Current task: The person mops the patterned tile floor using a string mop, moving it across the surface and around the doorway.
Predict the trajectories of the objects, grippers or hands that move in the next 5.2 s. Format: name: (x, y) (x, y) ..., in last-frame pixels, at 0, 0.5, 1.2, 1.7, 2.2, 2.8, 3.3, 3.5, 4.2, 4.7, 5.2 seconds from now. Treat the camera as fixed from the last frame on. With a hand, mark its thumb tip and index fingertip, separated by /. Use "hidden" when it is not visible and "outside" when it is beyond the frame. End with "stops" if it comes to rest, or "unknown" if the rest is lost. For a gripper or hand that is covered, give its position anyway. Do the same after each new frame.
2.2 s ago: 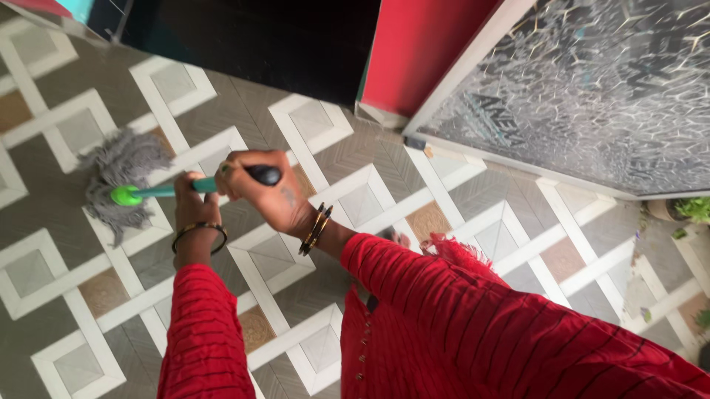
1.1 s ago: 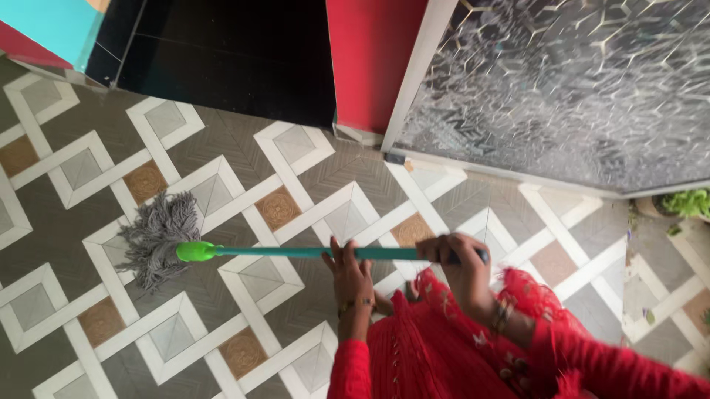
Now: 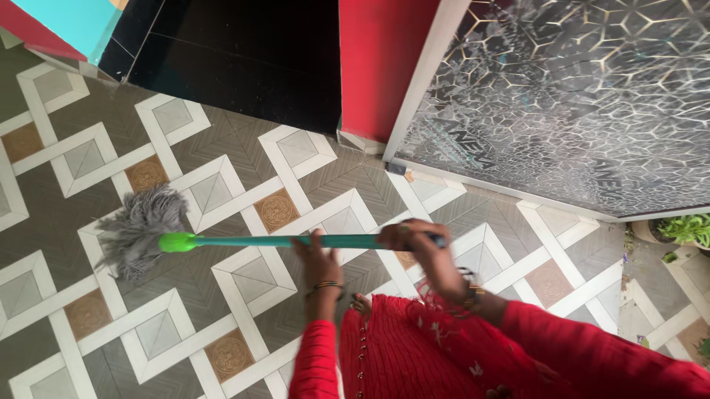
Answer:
string mop with teal handle: (250, 241) (385, 255) (220, 207) (298, 220) (417, 244) (285, 164) (209, 105) (256, 122) (358, 165) (214, 92) (234, 108)
left hand: (336, 247)/(320, 229) (506, 288)/(491, 265) (287, 213)/(271, 204) (392, 236)/(355, 209) (561, 298)/(516, 251) (373, 201)/(351, 179) (296, 144)/(270, 113) (357, 169)/(330, 126) (468, 199)/(458, 181) (288, 122)/(280, 103) (323, 143)/(311, 125)
right hand: (408, 234)/(400, 247) (670, 301)/(654, 325) (338, 196)/(331, 216) (467, 223)/(459, 231) (709, 296)/(692, 326) (437, 195)/(425, 212) (326, 93)/(322, 116) (411, 119)/(403, 139) (583, 198)/(567, 212) (325, 119)/(315, 126) (372, 113)/(365, 123)

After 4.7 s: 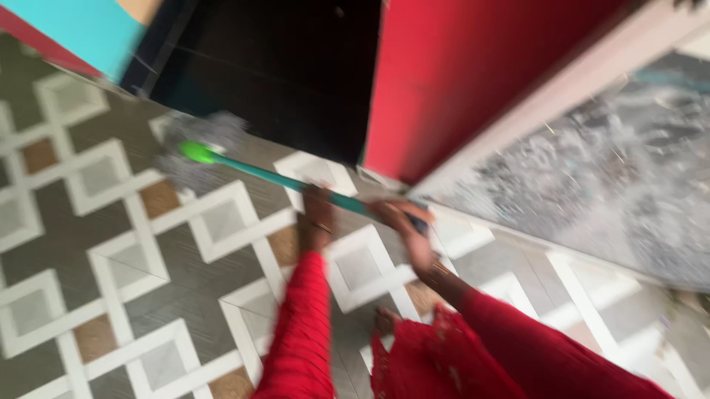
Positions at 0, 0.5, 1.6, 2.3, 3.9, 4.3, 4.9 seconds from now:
string mop with teal handle: (266, 175) (288, 197) (142, 220) (149, 328) (281, 185) (220, 326) outside
left hand: (332, 195)/(325, 175) (370, 224)/(359, 204) (235, 196)/(220, 185) (209, 284)/(192, 280) (372, 167)/(356, 151) (255, 267)/(241, 268) (299, 373)/(279, 371)
right hand: (386, 220)/(374, 225) (443, 226)/(432, 232) (249, 158)/(250, 179) (187, 303)/(185, 303) (477, 151)/(467, 162) (307, 283)/(305, 298) outside

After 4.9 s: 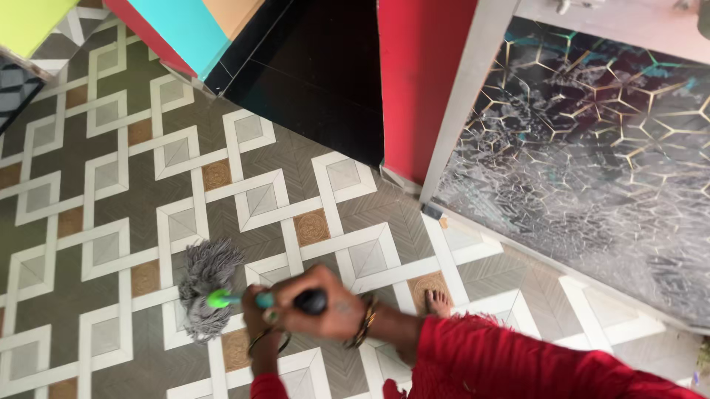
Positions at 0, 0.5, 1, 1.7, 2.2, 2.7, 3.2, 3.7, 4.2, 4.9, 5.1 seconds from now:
string mop with teal handle: (237, 299) (333, 192) (336, 176) (224, 311) (219, 301) (277, 221) (361, 202) (340, 291) outside outside outside
left hand: (283, 299)/(267, 292) (392, 200)/(395, 196) (418, 206)/(414, 190) (297, 296)/(282, 286) (280, 269)/(268, 265) (332, 214)/(328, 202) (439, 217)/(432, 203) (390, 254)/(373, 248) (336, 372)/(331, 360) outside outside
right hand: (273, 320)/(303, 322) (482, 194)/(483, 219) (526, 202)/(517, 227) (320, 253)/(327, 265) (283, 221)/(289, 234) (370, 194)/(371, 211) (569, 216)/(558, 246) (487, 275)/(494, 293) outside outside outside

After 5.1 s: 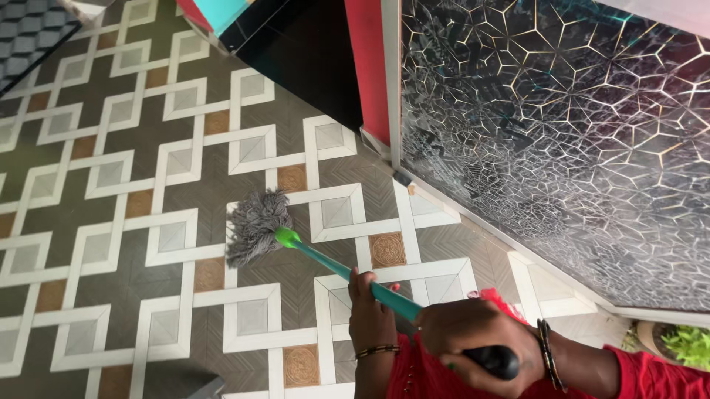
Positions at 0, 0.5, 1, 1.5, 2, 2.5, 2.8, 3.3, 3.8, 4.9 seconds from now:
string mop with teal handle: (327, 262) (231, 221) (256, 221) (349, 245) (386, 160) (307, 195) (265, 225) (282, 246) (385, 182) (401, 242)
left hand: (387, 278)/(368, 271) (286, 234)/(276, 235) (282, 227)/(274, 218) (388, 254)/(368, 237) (440, 191)/(431, 181) (360, 203)/(350, 192) (278, 231)/(266, 222) (321, 223)/(310, 218) (441, 191)/(433, 176) (423, 257)/(405, 241)
right hand: (450, 362)/(465, 365) (285, 259)/(297, 262) (292, 236)/(296, 243) (472, 278)/(470, 289) (534, 188)/(529, 217) (418, 162)/(417, 179) (287, 194)/(295, 208) (365, 190)/(371, 205) (540, 201)/(532, 230) (475, 291)/(479, 297)

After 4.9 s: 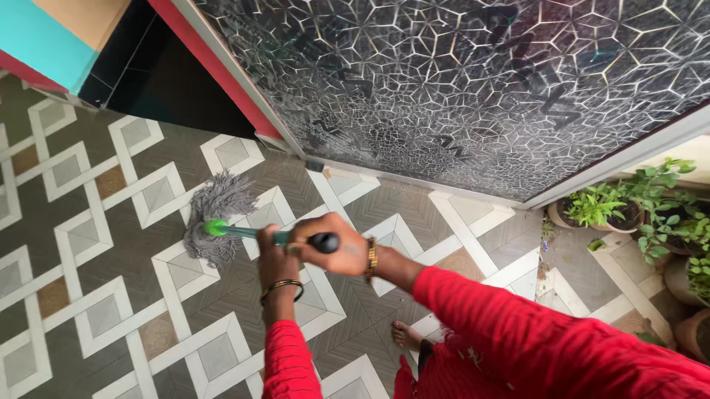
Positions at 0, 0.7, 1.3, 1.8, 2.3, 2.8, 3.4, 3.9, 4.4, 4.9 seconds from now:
string mop with teal handle: (245, 232) (339, 240) (192, 207) (292, 208) (306, 193) (204, 151) (315, 181) (252, 171) (261, 184) (291, 193)
left hand: (294, 236)/(275, 228) (428, 248)/(420, 230) (236, 219)/(231, 205) (353, 211)/(355, 199) (384, 208)/(387, 201) (249, 161)/(241, 152) (356, 204)/(344, 185) (299, 180)/(290, 172) (294, 199)/(285, 189) (356, 212)/(342, 197)
right hand: (297, 251)/(307, 255) (513, 221)/(517, 249) (240, 187)/(240, 198) (414, 182)/(414, 193) (475, 181)/(471, 201) (223, 129)/(232, 145) (429, 194)/(428, 209) (330, 147)/(324, 154) (322, 177)/(318, 183) (398, 179)/(396, 189)

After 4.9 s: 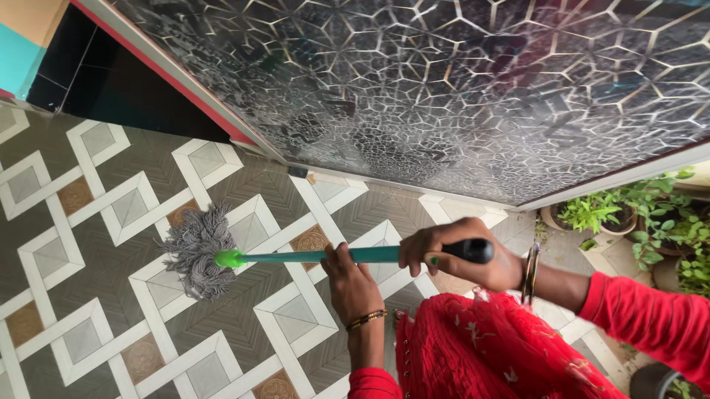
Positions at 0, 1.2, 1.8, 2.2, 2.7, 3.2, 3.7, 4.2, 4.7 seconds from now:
string mop with teal handle: (288, 256) (274, 281) (209, 216) (261, 187) (242, 174) (195, 170) (222, 148) (148, 140) (185, 111)
left hand: (361, 261)/(344, 245) (315, 296)/(294, 276) (256, 225)/(237, 218) (328, 196)/(300, 178) (287, 187)/(271, 176) (249, 190)/(232, 176) (304, 182)/(290, 169) (206, 165)/(195, 157) (251, 139)/(234, 120)
right hand: (433, 259)/(430, 270) (383, 352)/(386, 341) (262, 208)/(269, 222) (373, 158)/(381, 186) (329, 157)/(323, 171) (259, 168)/(267, 179) (314, 146)/(330, 181) (169, 146)/(179, 153) (252, 94)/(258, 108)

